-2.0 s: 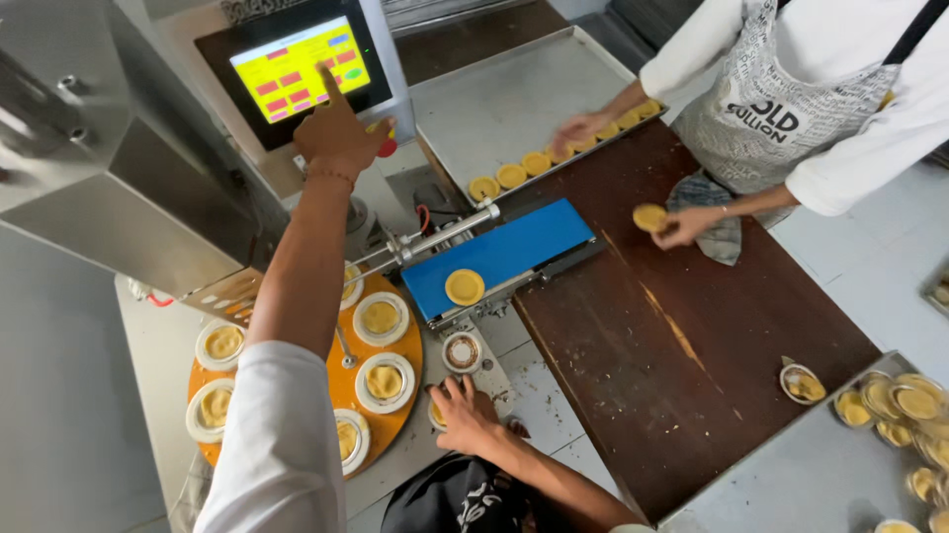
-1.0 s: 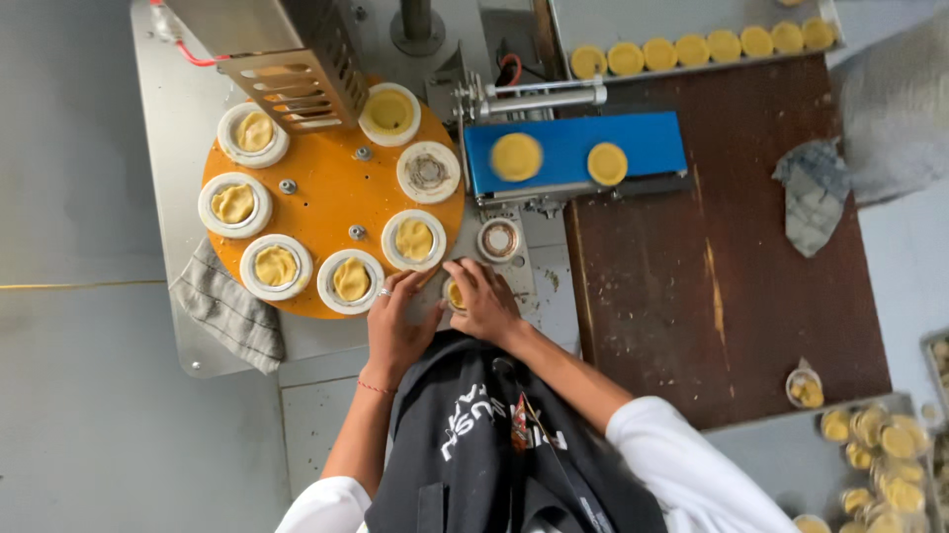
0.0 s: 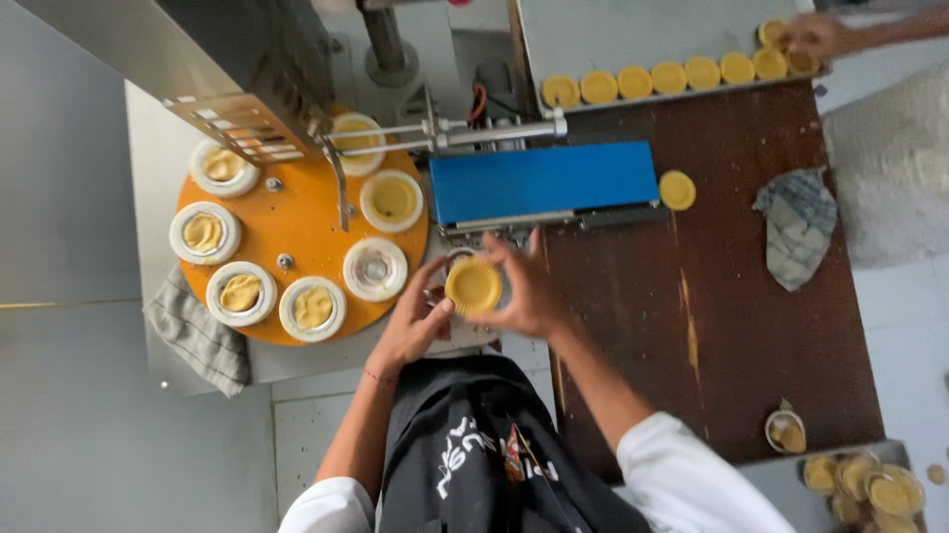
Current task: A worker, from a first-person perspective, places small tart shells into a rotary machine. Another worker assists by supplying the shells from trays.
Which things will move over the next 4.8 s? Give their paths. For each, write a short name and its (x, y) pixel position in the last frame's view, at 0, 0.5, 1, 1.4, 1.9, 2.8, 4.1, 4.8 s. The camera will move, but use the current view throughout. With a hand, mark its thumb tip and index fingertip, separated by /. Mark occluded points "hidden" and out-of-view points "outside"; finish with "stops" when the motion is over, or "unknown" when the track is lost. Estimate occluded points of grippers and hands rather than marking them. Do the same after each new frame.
pressed yellow tart shell: (473, 284) (455, 325) (458, 351) (466, 306) (537, 222) hidden hidden hidden
pressed yellow tart shell: hidden hidden hidden hidden (400, 192) (520, 226) (498, 286) (562, 326)
left hand: (452, 302)/(446, 258) (418, 300)/(486, 298) (434, 303)/(490, 340) (448, 307)/(485, 277) (457, 262)/(467, 249) (469, 265)/(462, 237) (449, 279)/(474, 238) (524, 290)/(536, 295)
right hand: (469, 326)/(483, 254) (535, 282)/(532, 237) (563, 339)/(546, 285) (530, 307)/(517, 268) (556, 203)/(540, 204) (511, 251)/(557, 189) (559, 272)/(512, 245) (588, 311)/(584, 307)

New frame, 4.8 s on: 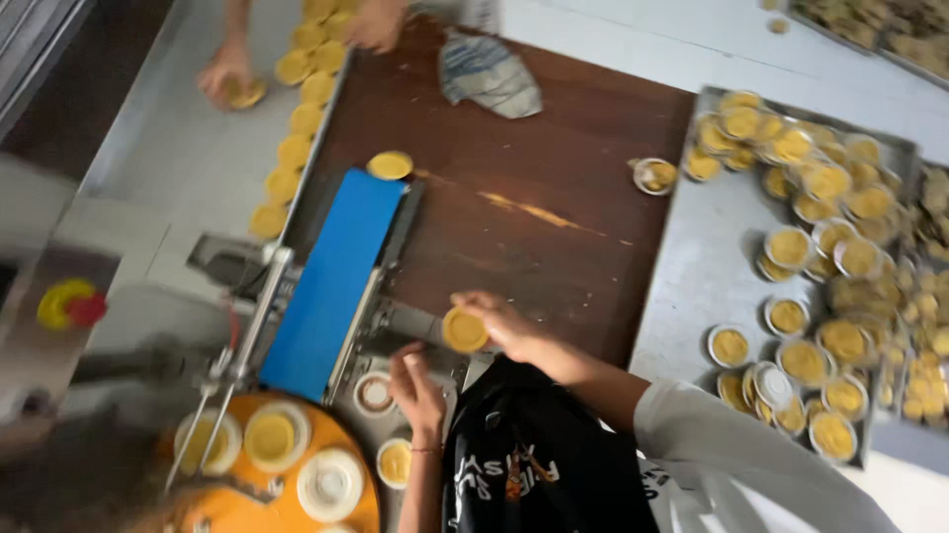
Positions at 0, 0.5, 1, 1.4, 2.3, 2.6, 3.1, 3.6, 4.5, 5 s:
pressed yellow tart shell: (464, 329) (482, 245) stops
pressed yellow tart shell: (270, 435) (270, 435) (341, 324) (345, 431) (403, 376) (424, 395) (444, 300) (440, 264) stops
stack of dough-filled tins: (394, 462) (394, 462) (394, 462) (394, 462) (394, 462) (394, 462) (394, 462) (394, 462) (384, 503) (376, 517)
left hand: (405, 357)/(419, 345) (404, 404)/(397, 401) (369, 426)/(341, 420) (333, 436)/(342, 395) (312, 423)/(321, 380) (370, 412)/(415, 363) (401, 369)/(398, 357) (405, 406)/(388, 406) outside outside
right hand: (459, 303)/(457, 301) (396, 267)/(394, 210) (366, 337)/(341, 280) (361, 404)/(332, 347) (423, 310)/(380, 336) (436, 300)/(390, 305) (429, 301)/(433, 273) (389, 361)/(365, 327) (388, 502)/(369, 484) (369, 532)/(345, 509)

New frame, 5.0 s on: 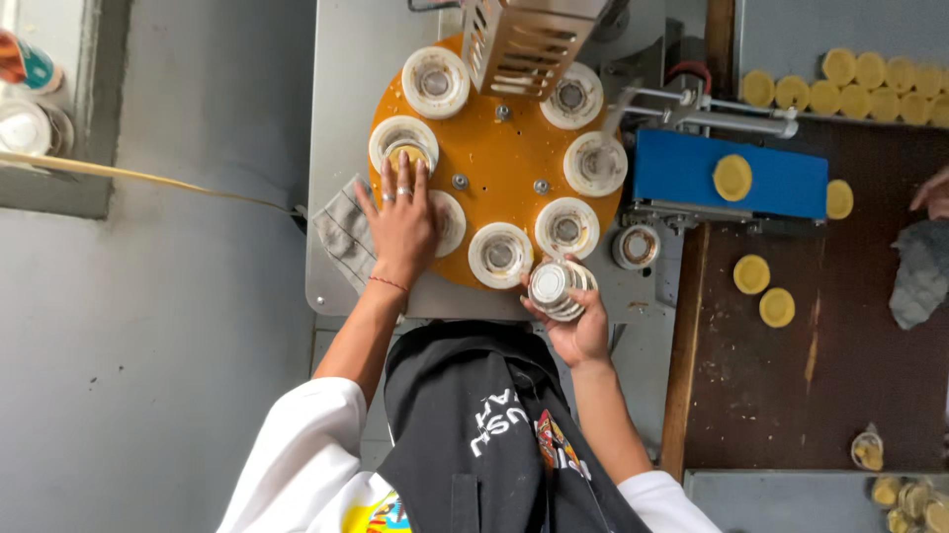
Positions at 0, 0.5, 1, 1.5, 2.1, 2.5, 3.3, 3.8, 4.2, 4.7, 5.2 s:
stack of dough-filled tins: (559, 287) (517, 284) (516, 271) (444, 238) (495, 249) (490, 254) hidden hidden hidden hidden hidden
metal tin with dough: (405, 154) (405, 147) (441, 76) (441, 76) (441, 76) (441, 76) hidden hidden hidden hidden hidden
metal tin with dough: hidden hidden (476, 247) (404, 145) (408, 146) (408, 146) (408, 146) hidden hidden hidden hidden
left hand: (442, 207)/(423, 164) (455, 187)/(420, 144) (474, 260)/(472, 231) (417, 191)/(414, 150) (450, 246)/(438, 199) (458, 246)/(446, 205) (482, 192)/(444, 132) (622, 421)/(630, 376) outside outside outside
right hand: (573, 291)/(569, 258) (526, 281)/(519, 253) (537, 256)/(523, 240) (409, 251)/(424, 212) (468, 252)/(483, 228) (469, 248)/(480, 231) (533, 229)/(575, 188) (629, 501)/(648, 497) outside outside outside

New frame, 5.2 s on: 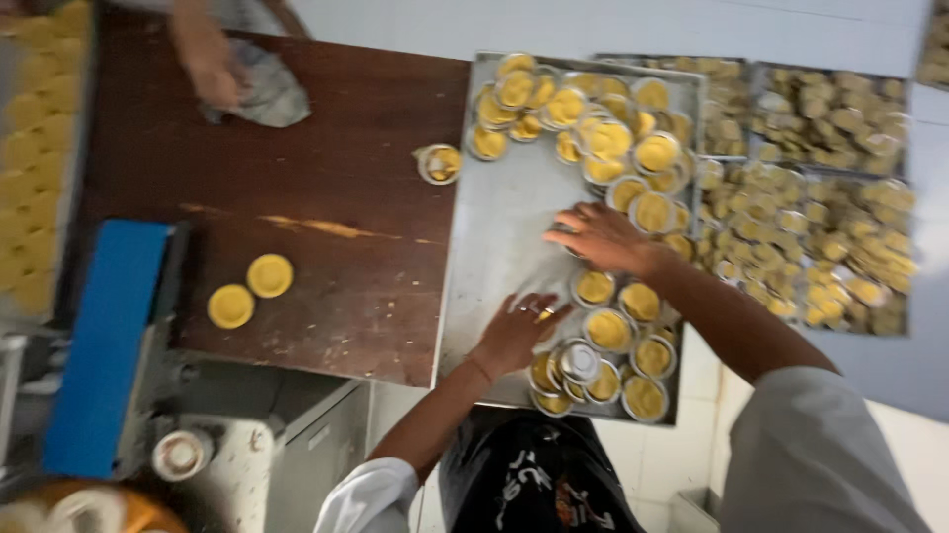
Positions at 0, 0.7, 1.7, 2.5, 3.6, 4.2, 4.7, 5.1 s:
pressed yellow tart shell: hidden hidden hidden hidden outside (102, 354) outside outside
stack of dough-filled tins: (575, 237) (577, 255) (393, 515) outside hidden hidden hidden hidden
metal tin with dough: (544, 314) (517, 400) outside outside outside outside hidden hidden
left hand: (528, 359)/(570, 305) (527, 421)/(488, 372) outside outside outside outside outside outside
right hand: (580, 253)/(550, 236) (600, 256)/(559, 252) (379, 505)/(355, 512) outside (89, 486)/(42, 434) (114, 381)/(85, 333) outside outside

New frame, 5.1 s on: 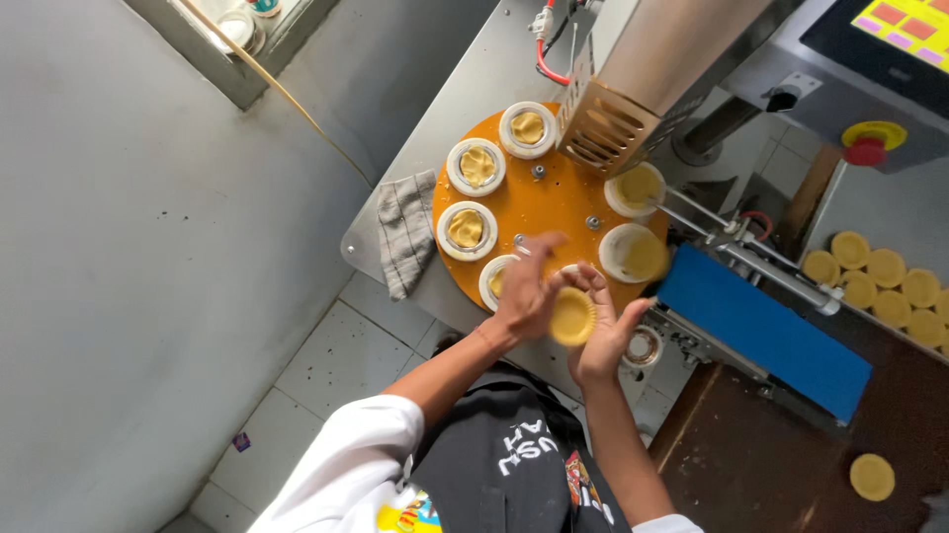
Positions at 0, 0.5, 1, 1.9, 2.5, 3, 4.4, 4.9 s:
pressed yellow tart shell: (571, 315) (590, 349) (598, 378) (807, 343) outside hidden hidden hidden
pressed yellow tart shell: hidden hidden hidden hidden (767, 351) (631, 370) (757, 503) (757, 503)
left hand: (560, 279)/(568, 237) (597, 307)/(619, 319) (614, 331)/(639, 376) (650, 367)/(668, 358) (670, 367)/(665, 351) (681, 346)/(700, 363) outside outside
right hand: (650, 308)/(586, 264) (688, 337)/(631, 284) (707, 375)/(668, 320) (878, 371)/(831, 342) (775, 348)/(846, 370) (749, 399)/(755, 374) outside/(658, 512) outside

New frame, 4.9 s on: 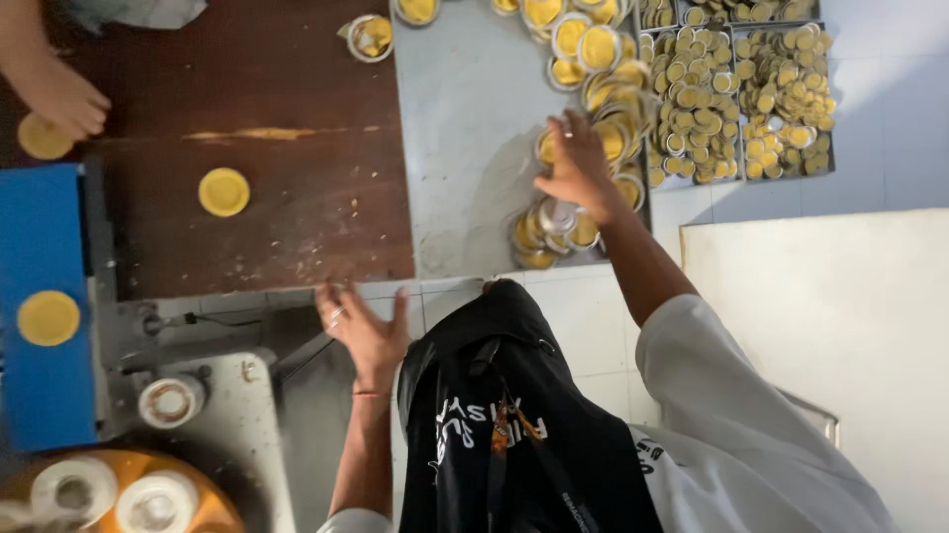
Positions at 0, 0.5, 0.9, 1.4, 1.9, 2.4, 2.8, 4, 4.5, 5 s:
metal tin with dough: (558, 216) (556, 215) (530, 215) (452, 235) (433, 249) outside outside outside stops
stack of dough-filled tins: (550, 147) (568, 142) (568, 183) (555, 189) (513, 191) (359, 343) outside outside outside outside
left hand: (410, 294)/(348, 281) (596, 235)/(543, 195) (547, 233)/(523, 186) (458, 228)/(425, 211) (463, 258)/(419, 239) outside outside outside outside outside
right hand: (537, 183)/(547, 118) (565, 166)/(542, 113) (580, 193)/(555, 180) (567, 210)/(535, 174) (522, 211)/(487, 174) (363, 356)/(325, 326) outside outside outside outside

